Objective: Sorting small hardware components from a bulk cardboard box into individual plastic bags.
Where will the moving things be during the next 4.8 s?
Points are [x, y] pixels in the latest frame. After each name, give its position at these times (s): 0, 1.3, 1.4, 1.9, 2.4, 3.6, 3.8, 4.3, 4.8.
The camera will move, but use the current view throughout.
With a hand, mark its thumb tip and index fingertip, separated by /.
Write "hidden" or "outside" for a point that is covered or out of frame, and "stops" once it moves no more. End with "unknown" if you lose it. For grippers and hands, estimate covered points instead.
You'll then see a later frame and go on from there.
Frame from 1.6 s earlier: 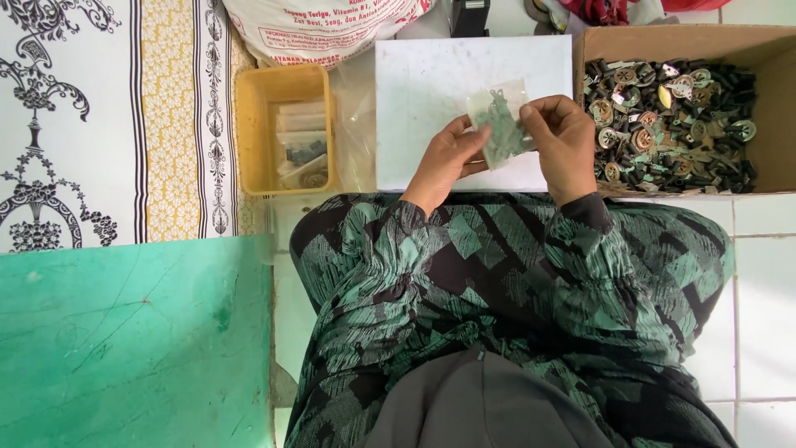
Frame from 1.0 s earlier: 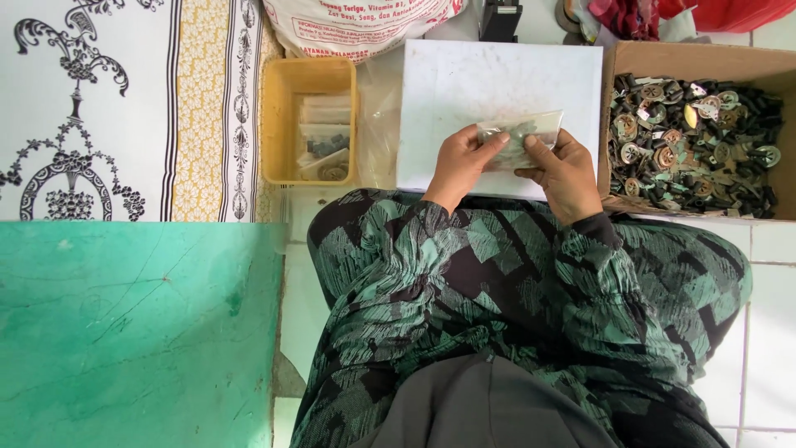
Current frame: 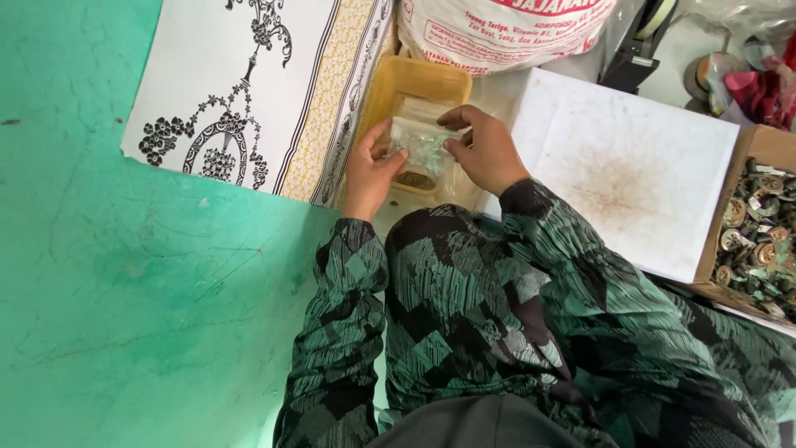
left hand: [403, 150]/[386, 121] [425, 124]/[427, 109] [447, 116]/[452, 121] [584, 247]/[589, 245] [627, 233]/[637, 202] outside outside outside outside
right hand: [445, 144]/[442, 120] [527, 143]/[523, 129] [550, 156]/[554, 155] [604, 291]/[600, 278] outside [766, 216]/outside [722, 254]/[737, 210] [697, 218]/[724, 181] [727, 280]/[716, 241]

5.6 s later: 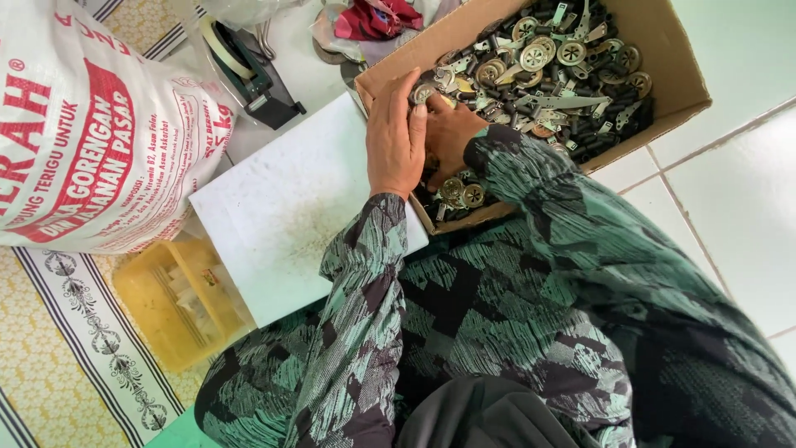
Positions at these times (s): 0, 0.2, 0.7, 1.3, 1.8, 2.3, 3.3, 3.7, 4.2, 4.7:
yellow oval metal piece: [465, 86] [465, 86] [465, 86] [465, 86] [467, 96] [468, 106] [398, 129] [387, 132] [398, 130] [411, 129]
left hand: [420, 104]/[419, 72] [420, 104]/[418, 73] [418, 103]/[417, 72] [417, 104]/[413, 71] [418, 103]/[415, 72] [421, 102]/[422, 78] [430, 109]/[422, 116] [428, 116]/[424, 105] stops
right hand: [426, 195]/[409, 135] [484, 205]/[454, 176] [521, 99]/[499, 84] [536, 147]/[519, 141] [491, 122]/[466, 103] [494, 90]/[498, 91] [443, 158]/[442, 140] [465, 156]/[477, 167] [479, 117]/[480, 111] [450, 151]/[452, 135]

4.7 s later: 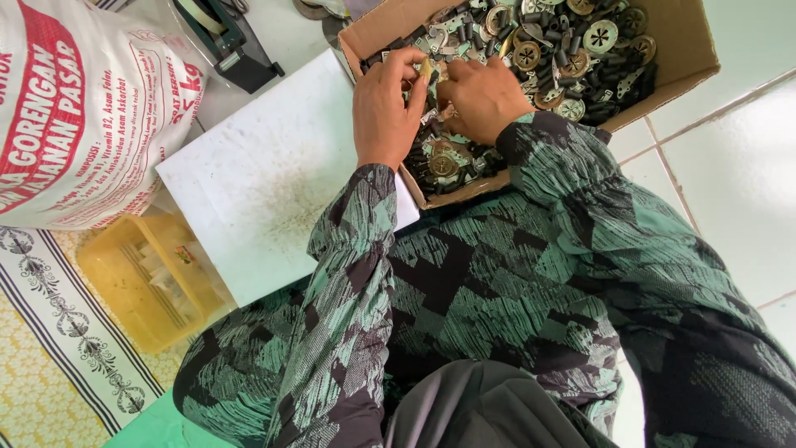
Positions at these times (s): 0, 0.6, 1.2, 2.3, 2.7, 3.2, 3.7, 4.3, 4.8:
yellow oval metal piece: [425, 70] [424, 69] [426, 65] [410, 86] [405, 92] stops
right hand: [444, 122]/[447, 104] [464, 73]/[469, 66] [448, 78]/[453, 60] [445, 134]/[424, 125] [490, 69]/[479, 57] [451, 144]/[444, 123] [469, 68]/[476, 58] [438, 138]/[436, 129] [442, 146]/[437, 137]

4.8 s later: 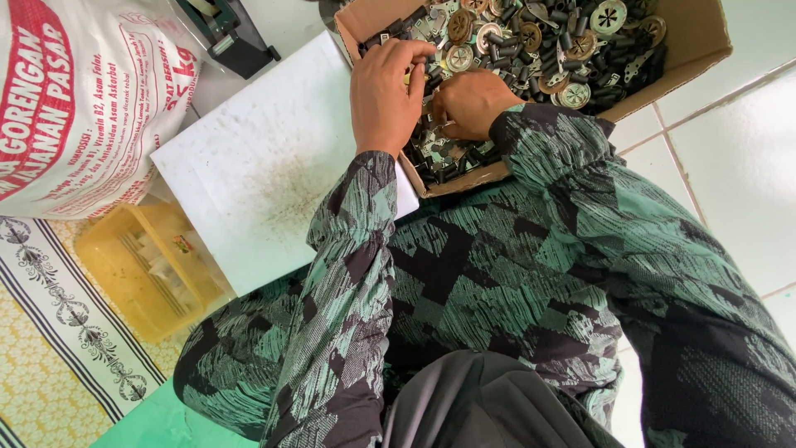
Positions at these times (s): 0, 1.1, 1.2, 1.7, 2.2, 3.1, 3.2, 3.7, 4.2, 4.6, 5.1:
yellow oval metal piece: [407, 78] [435, 64] [409, 80] stops
small rectangular metal plate: hidden [450, 67] [458, 84] [303, 210] [286, 205] stops
left hand: [418, 64]/[431, 54] [408, 89]/[417, 74] [368, 127]/[372, 112] [260, 226]/[252, 225] [274, 217]/[258, 200] [265, 205]/[267, 212] [265, 205]/[267, 209] [283, 208]/[267, 196] [277, 214]/[269, 203] [258, 219]/[245, 193] [426, 108]/[427, 122]
right hand: [442, 134]/[437, 125] [459, 80]/[447, 72] [463, 93]/[459, 83] [310, 213]/[304, 210] [279, 199]/[279, 202] [279, 209]/[279, 211] [278, 207]/[278, 210] [281, 221]/[280, 218] [293, 221]/[282, 203] [374, 145]/[368, 125] [446, 120]/[448, 98]

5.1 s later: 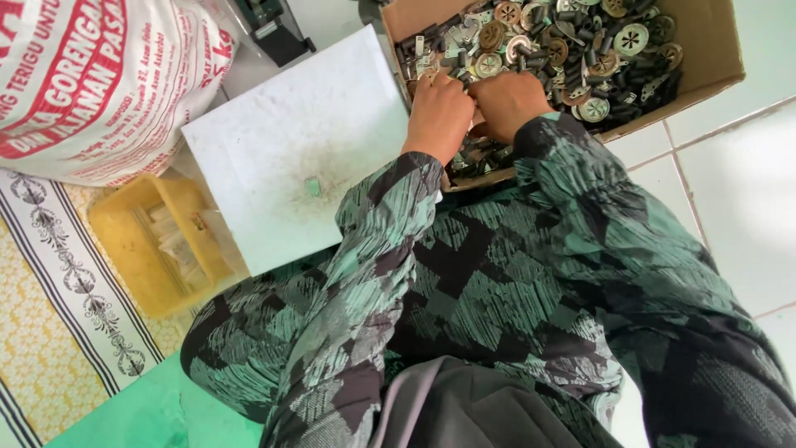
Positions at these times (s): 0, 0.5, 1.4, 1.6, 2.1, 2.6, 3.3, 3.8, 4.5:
yellow oval metal piece: [448, 86] [448, 86] [448, 86] [448, 86] [448, 86] [476, 75] hidden hidden hidden
left hand: [458, 112]/[457, 125] [441, 114]/[449, 127] [482, 114]/[473, 125] [464, 130]/[471, 131] [462, 122]/[511, 76] [468, 138]/[501, 98] [459, 105]/[468, 85] [467, 119]/[477, 105] [469, 106]/[479, 77]
right hand: [475, 126]/[478, 105] [482, 123]/[485, 122] [511, 106]/[502, 106] [532, 89]/[522, 87] [528, 104]/[527, 109] [541, 106]/[514, 118] [549, 111]/[531, 110] [533, 68]/[519, 67] [504, 77]/[508, 79]

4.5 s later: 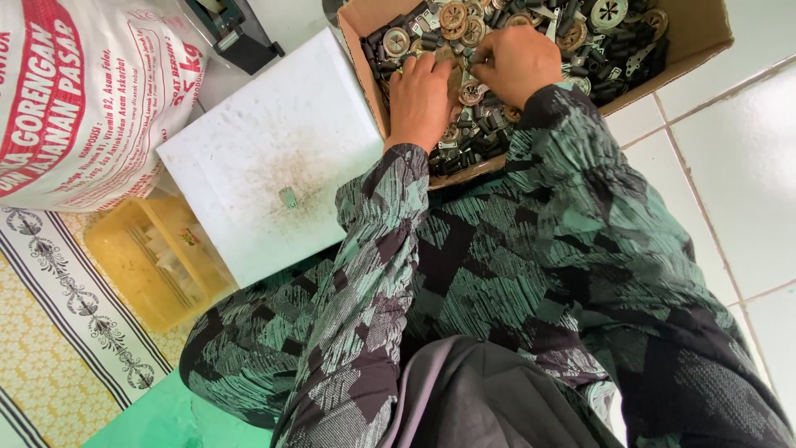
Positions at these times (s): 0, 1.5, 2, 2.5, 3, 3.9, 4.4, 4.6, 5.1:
small angled metal bracket: hidden [218, 212] [240, 216] [245, 205] [238, 213] [255, 209] [239, 213] [236, 208] [265, 199]
left hand: [442, 94]/[448, 64] [207, 208]/[215, 198] [227, 211]/[233, 198] [244, 216]/[237, 191] [239, 223]/[232, 191] [244, 222]/[251, 204] [246, 227]/[250, 209] [235, 222]/[248, 202] [242, 208]/[237, 193]
right hand: [475, 61]/[480, 63] [252, 194]/[248, 202] [260, 220]/[252, 212] [252, 222]/[250, 195] [242, 231]/[225, 203] [258, 203]/[256, 192] [235, 217]/[235, 204] [233, 212]/[229, 198] [258, 192]/[270, 190]

